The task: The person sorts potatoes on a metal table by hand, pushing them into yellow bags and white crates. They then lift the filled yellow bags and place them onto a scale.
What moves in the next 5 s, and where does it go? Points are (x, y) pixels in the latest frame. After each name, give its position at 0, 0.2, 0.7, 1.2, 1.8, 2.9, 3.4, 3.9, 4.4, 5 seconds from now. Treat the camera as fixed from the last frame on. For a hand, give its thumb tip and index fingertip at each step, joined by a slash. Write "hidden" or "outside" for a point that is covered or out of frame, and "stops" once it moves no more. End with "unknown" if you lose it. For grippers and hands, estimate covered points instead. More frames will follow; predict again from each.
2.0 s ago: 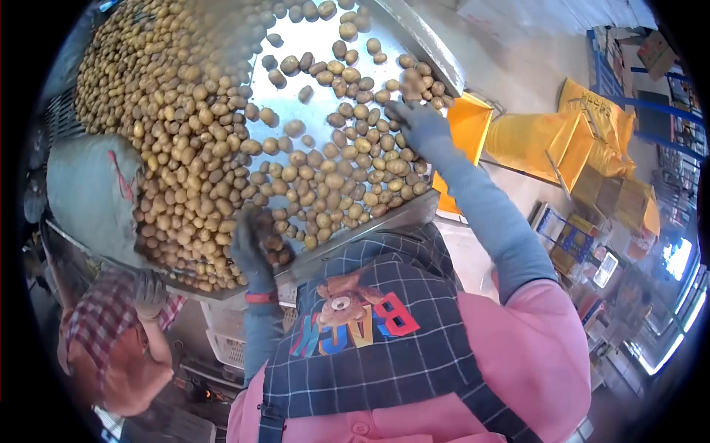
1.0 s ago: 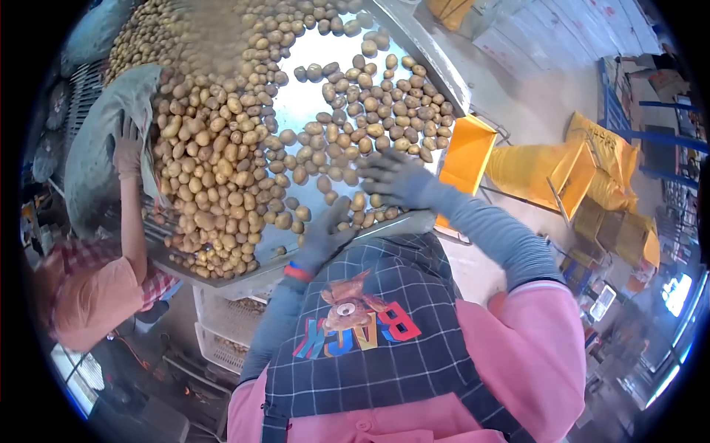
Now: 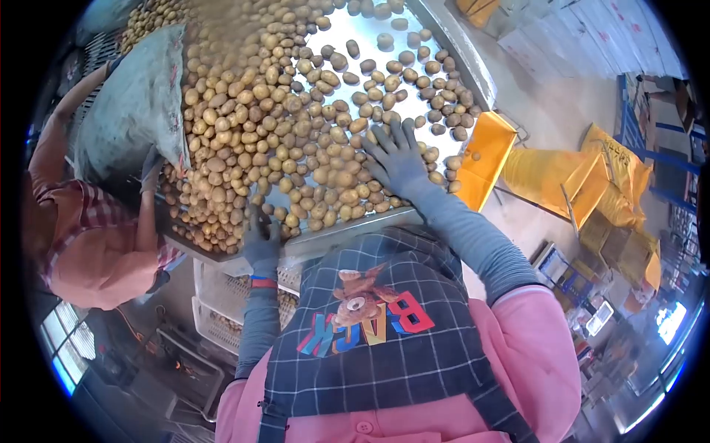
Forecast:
loose yellow-brown potatoes: (355, 150) (358, 142) (364, 118) (362, 148) (366, 135) (361, 106) (358, 127) (358, 131) (354, 127) (356, 118)
left hand: (274, 223)/(254, 205) (305, 214)/(287, 198) (225, 186)/(193, 182) (287, 188)/(276, 170) (324, 208)/(340, 202) (311, 208)/(302, 181) (328, 204)/(322, 177) (332, 226)/(311, 195) (286, 212)/(271, 190) (269, 204)/(293, 183)
right hand: (380, 158)/(374, 135) (403, 133)/(398, 111) (403, 151)/(394, 132) (367, 127)/(352, 107) (354, 210)/(339, 192) (394, 170)/(373, 156) (311, 114)/(297, 99) (361, 210)/(349, 196) (355, 148)/(351, 141) (367, 162)/(364, 147)

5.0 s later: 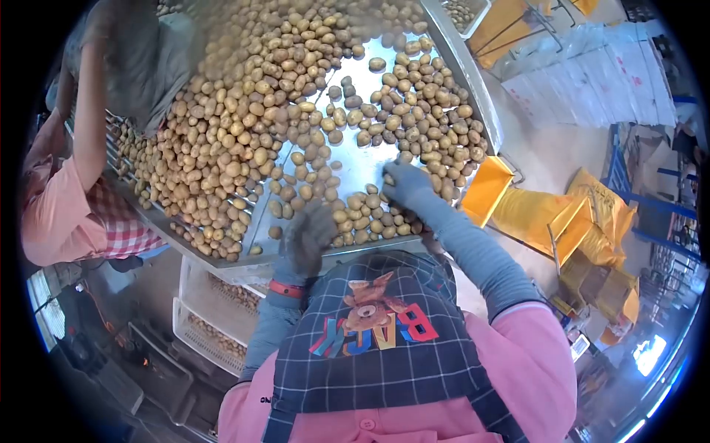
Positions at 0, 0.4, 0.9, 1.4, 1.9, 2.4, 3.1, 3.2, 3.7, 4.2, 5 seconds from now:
loose yellow-brown potatoes: (383, 150) (389, 158) (386, 142) (404, 158) (395, 165) (396, 149) (356, 168) (352, 172) (394, 156) (406, 161) (368, 161)
handful of small potatoes: hidden (299, 233) (304, 229) (310, 225) (316, 221) (344, 227) (192, 341) (198, 362) hidden hidden hidden
left hand: (296, 218)/(316, 201) (288, 227)/(305, 215) (367, 196)/(361, 178) (286, 174)/(270, 155) (304, 201)/(332, 188) (369, 226)/(364, 206) (181, 354)/(178, 336) (201, 355)/(199, 352) (242, 238)/(214, 220) (382, 227)/(362, 190) (321, 188)/(306, 164)
right hand: (383, 191)/(382, 176) (404, 235)/(392, 215) (392, 96)/(403, 89) (454, 162)/(447, 155) (421, 145)/(427, 126) (357, 206)/(350, 187) (371, 167)/(364, 160) (350, 167)/(345, 157) (380, 239)/(366, 231) (456, 125)/(453, 113) (358, 171)/(354, 152)

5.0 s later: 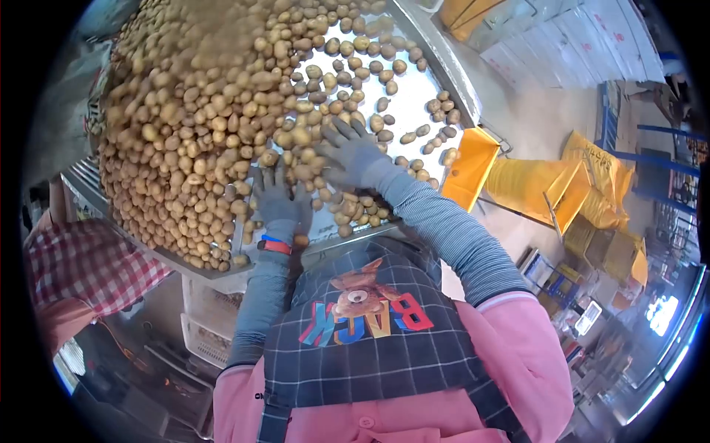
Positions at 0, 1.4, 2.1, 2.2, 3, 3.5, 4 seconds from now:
loose yellow-brown potatoes: (344, 150) (361, 127) (371, 163) (364, 158) (397, 153) (395, 149) (390, 166)
left hand: (300, 183)/(281, 161) (305, 201)/(276, 166) (283, 252)/(271, 213) (307, 248)/(303, 207) (208, 179)/(182, 156) (376, 201)/(385, 168) (191, 191)/(172, 182)
right hand: (334, 161)/(327, 142) (406, 128)/(399, 123) (421, 146)/(414, 128) (382, 184)/(377, 174) (361, 209)/(351, 189) (396, 78)/(406, 64) (381, 230)/(375, 217)

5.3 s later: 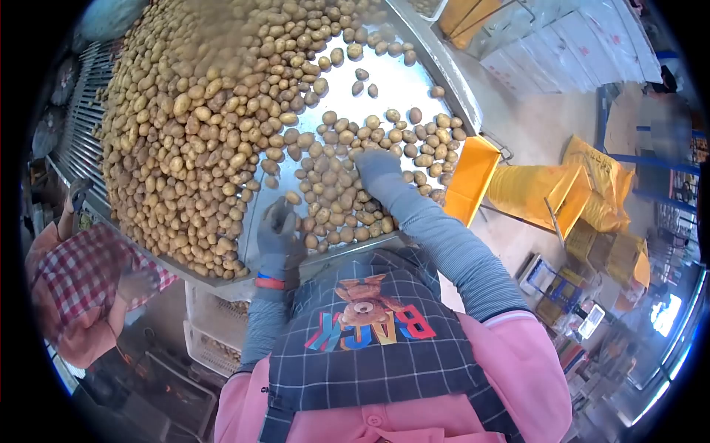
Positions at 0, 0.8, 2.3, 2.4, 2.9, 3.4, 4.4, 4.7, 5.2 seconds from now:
loose yellow-brown potatoes: (355, 172) (346, 172) (362, 170) (366, 164) (360, 154) (349, 157) (334, 182) (318, 191) (313, 187)
left hand: (291, 216)/(284, 200) (244, 228)/(227, 218) (305, 227)/(282, 192) (310, 220)/(300, 187) (347, 209)/(327, 181) (230, 149)/(195, 145) (223, 275)/(226, 257) (224, 382)/(216, 365) (237, 276)/(218, 264)
right hand: (365, 171)/(362, 162) (324, 240)/(311, 239) (328, 191)/(321, 182) (327, 235)/(309, 224) (390, 74)/(391, 68) (360, 134)/(367, 113) (334, 216)/(323, 196) (331, 214)/(322, 199) (354, 229)/(335, 219)

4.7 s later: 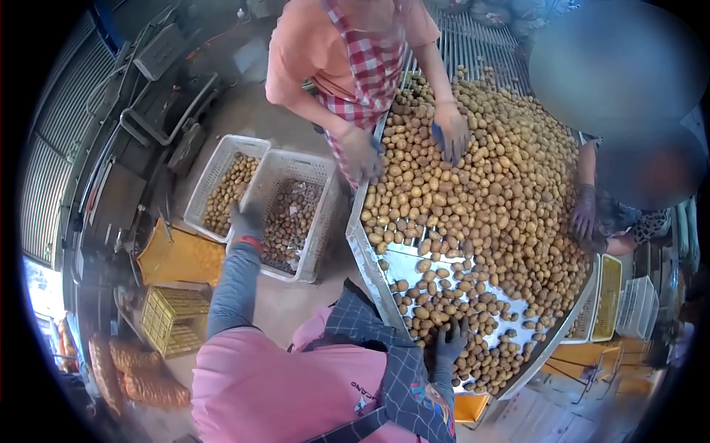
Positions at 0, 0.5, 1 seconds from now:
loose yellow-brown potatoes: (460, 316) (475, 317) (485, 323)
left hand: (235, 199)/(252, 193) (401, 261)/(417, 246) (461, 303)/(466, 299)
right hand: (443, 328)/(453, 319) (438, 347)/(444, 332) (435, 323)/(451, 309)

